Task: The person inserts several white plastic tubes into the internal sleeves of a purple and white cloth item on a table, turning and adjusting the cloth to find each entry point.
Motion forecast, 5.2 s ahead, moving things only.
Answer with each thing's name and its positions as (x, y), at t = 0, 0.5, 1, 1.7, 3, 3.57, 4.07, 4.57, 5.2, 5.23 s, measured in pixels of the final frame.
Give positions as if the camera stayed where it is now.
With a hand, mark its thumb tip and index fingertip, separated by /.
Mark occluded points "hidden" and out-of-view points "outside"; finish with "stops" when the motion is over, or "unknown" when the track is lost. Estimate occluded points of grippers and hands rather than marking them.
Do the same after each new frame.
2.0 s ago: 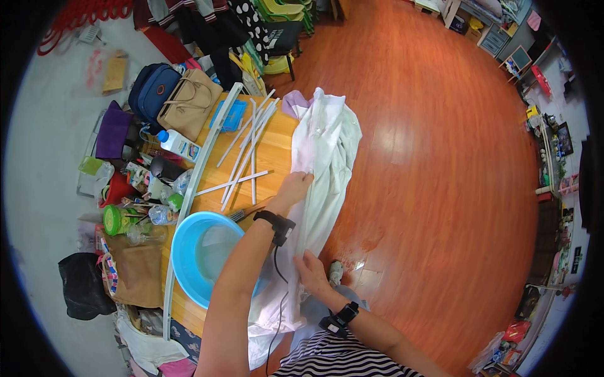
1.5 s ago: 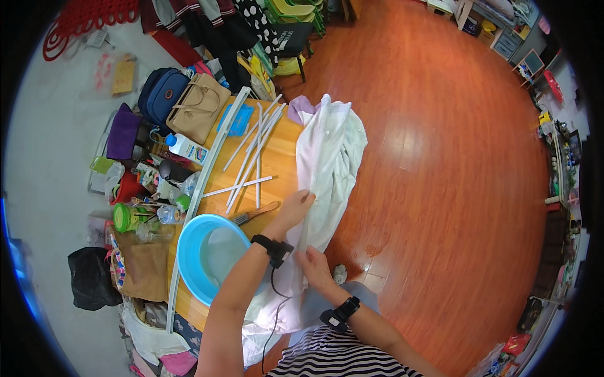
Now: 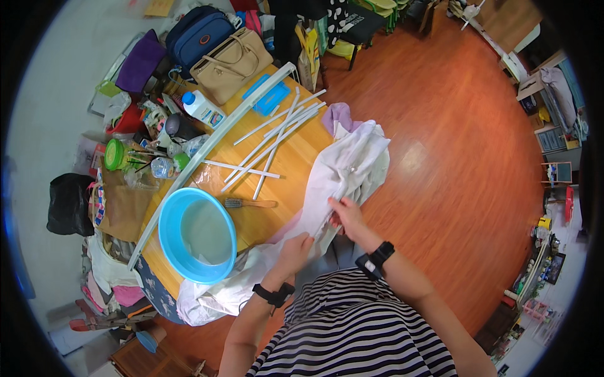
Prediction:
purple and white cloth: (310, 226) (296, 240) (297, 242) (298, 243) (310, 232) (311, 225) (309, 226) (305, 217) (318, 217) (319, 217)
left hand: (312, 239)/(307, 245) (292, 277)/(291, 269) (296, 284)/(295, 274) (300, 276)/(293, 271) (305, 260)/(304, 256) (312, 248)/(309, 246) (310, 250)/(303, 249) (304, 237)/(302, 228) (318, 252)/(324, 238) (318, 252)/(324, 238)
right hand: (328, 199)/(329, 207) (338, 172)/(338, 180) (332, 186)/(331, 193) (317, 217)/(315, 226) (339, 180)/(337, 190) (332, 202)/(328, 211) (342, 190)/(339, 197) (323, 202)/(322, 198) (357, 176)/(354, 183) (358, 176)/(354, 183)

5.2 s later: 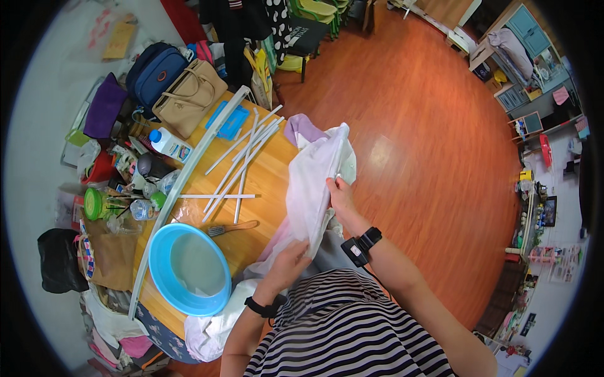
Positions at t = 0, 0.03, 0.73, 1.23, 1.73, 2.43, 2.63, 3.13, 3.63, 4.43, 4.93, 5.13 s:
purple and white cloth: (300, 224) (300, 224) (300, 217) (301, 219) (317, 184) (295, 193) (295, 193) (296, 195) (295, 197) (294, 201) (289, 213) (283, 222)
left hand: (308, 257)/(310, 242) (308, 257)/(310, 242) (306, 241)/(304, 231) (305, 173)/(299, 164) (312, 172)/(311, 170) (328, 156)/(325, 155) (328, 156)/(325, 154) (323, 161)/(321, 157) (326, 158)/(323, 159) (327, 163)/(322, 160) (319, 178)/(314, 174) (311, 193)/(305, 188)
right hand: (328, 177)/(326, 186) (329, 177)/(326, 185) (317, 194)/(315, 202) (297, 213)/(303, 216) (330, 138)/(326, 141) (332, 147)/(331, 148) (331, 144)/(330, 146) (336, 139)/(334, 142) (336, 146)/(333, 149) (331, 156)/(328, 155) (328, 150)/(326, 146) (330, 139)/(327, 136)

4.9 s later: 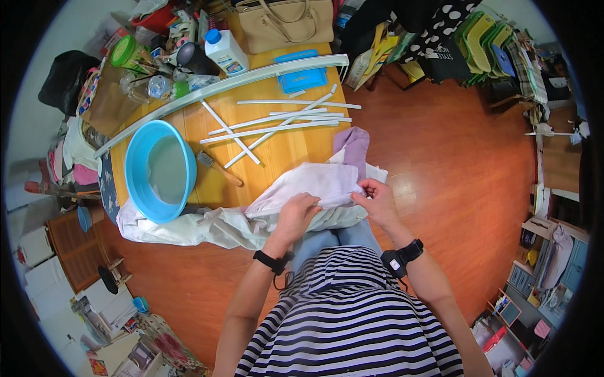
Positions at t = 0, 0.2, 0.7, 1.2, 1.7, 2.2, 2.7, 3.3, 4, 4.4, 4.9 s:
purple and white cloth: (267, 212) (255, 214) (258, 215) (263, 214) (277, 210) stops
left hand: (319, 209)/(318, 202) (301, 212)/(301, 204) (309, 216)/(310, 205) (316, 211)/(316, 197) (339, 203)/(342, 198) (345, 202)/(343, 200) (349, 203)/(346, 198) (348, 203)/(345, 203) (344, 202)/(343, 200) (347, 209)/(347, 206) (348, 206)/(348, 203)
right hand: (351, 196)/(353, 189) (363, 189)/(364, 183) (362, 198)/(365, 194) (358, 199)/(362, 192) (369, 197)/(364, 192) (368, 199)/(363, 197) (364, 201)/(362, 198) (364, 204)/(361, 201) (360, 206)/(359, 204) stops

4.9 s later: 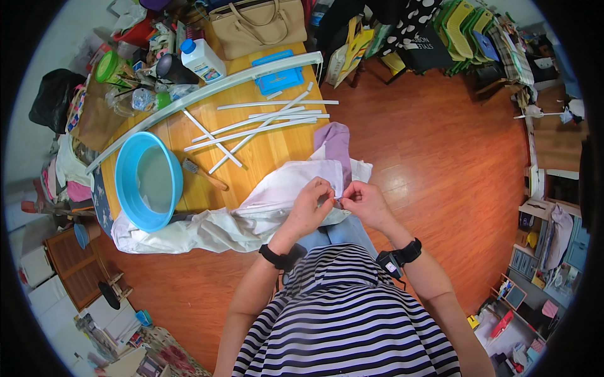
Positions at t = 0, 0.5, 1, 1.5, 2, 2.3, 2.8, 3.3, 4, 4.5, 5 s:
purple and white cloth: (262, 210) (264, 209) (263, 209) (263, 210) (261, 211) (260, 211) (255, 213) (246, 215) stops
left hand: (331, 201)/(330, 198) (333, 200)/(331, 196) (334, 200)/(331, 196) (328, 201)/(326, 197) (327, 205)/(326, 200) (327, 205)/(323, 199) (305, 204)/(302, 204) (298, 197)/(296, 197) (290, 199)/(289, 201) stops
right hand: (341, 200)/(344, 199) (340, 198)/(342, 196) (343, 196)/(343, 194) (338, 203)/(341, 194) (337, 202)/(337, 197) (335, 202)/(333, 198) (326, 199)/(326, 194) (315, 196)/(315, 189) (308, 200)/(312, 195) (307, 204)/(309, 198) (307, 206)/(307, 196)

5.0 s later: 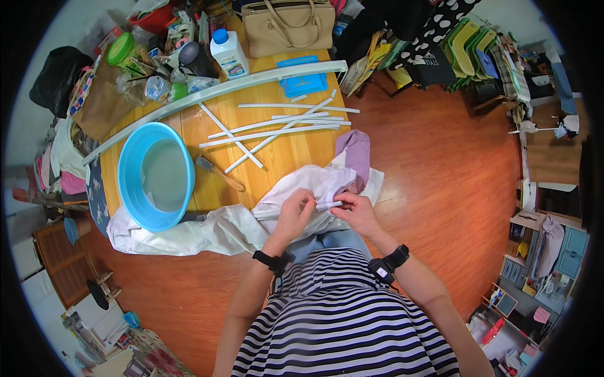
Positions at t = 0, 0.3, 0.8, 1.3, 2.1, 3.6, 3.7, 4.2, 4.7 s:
purple and white cloth: (266, 216) (263, 216) (262, 217) (261, 220) (257, 220) (261, 224) (266, 220) (270, 232) (277, 208)
white plastic tube: (332, 204) (333, 202) (441, 128) (270, 138) stops
left hand: (313, 202)/(311, 202) (312, 210)/(307, 205) (311, 214)/(306, 206) (304, 203)/(304, 195) (273, 226)/(269, 224) (282, 227)/(279, 238) (273, 234)/(268, 240) (298, 195)/(296, 192) (318, 205)/(312, 211)
right hand: (331, 209)/(331, 200) (332, 205)/(331, 204) (496, 145)/(491, 145) (359, 151)/(360, 155) (345, 170)/(339, 177) (291, 207)/(289, 216) (297, 205)/(295, 211) (278, 227)/(284, 231) (345, 198)/(344, 194)

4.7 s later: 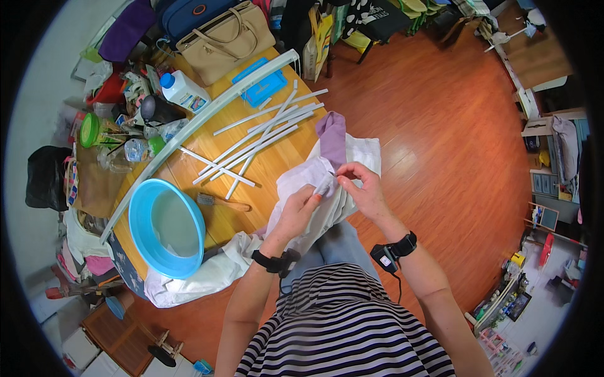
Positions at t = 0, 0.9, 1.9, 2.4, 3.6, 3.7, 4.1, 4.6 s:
purple and white cloth: (281, 215) (283, 224) (277, 225) (276, 226) (272, 229) stops
left hand: (320, 196)/(317, 204) (330, 192)/(329, 194) (327, 197)/(325, 196) (330, 202)/(327, 200) (306, 220)/(305, 224) (305, 219)/(304, 222) (306, 221)/(307, 215) (306, 220)/(307, 219)
right hand: (341, 179)/(339, 175) (344, 185)/(344, 181) (346, 185)/(343, 185) (339, 196)/(339, 190) (343, 187)/(342, 182) (346, 187)/(344, 181) (340, 188)/(342, 188) (335, 193)/(338, 192)

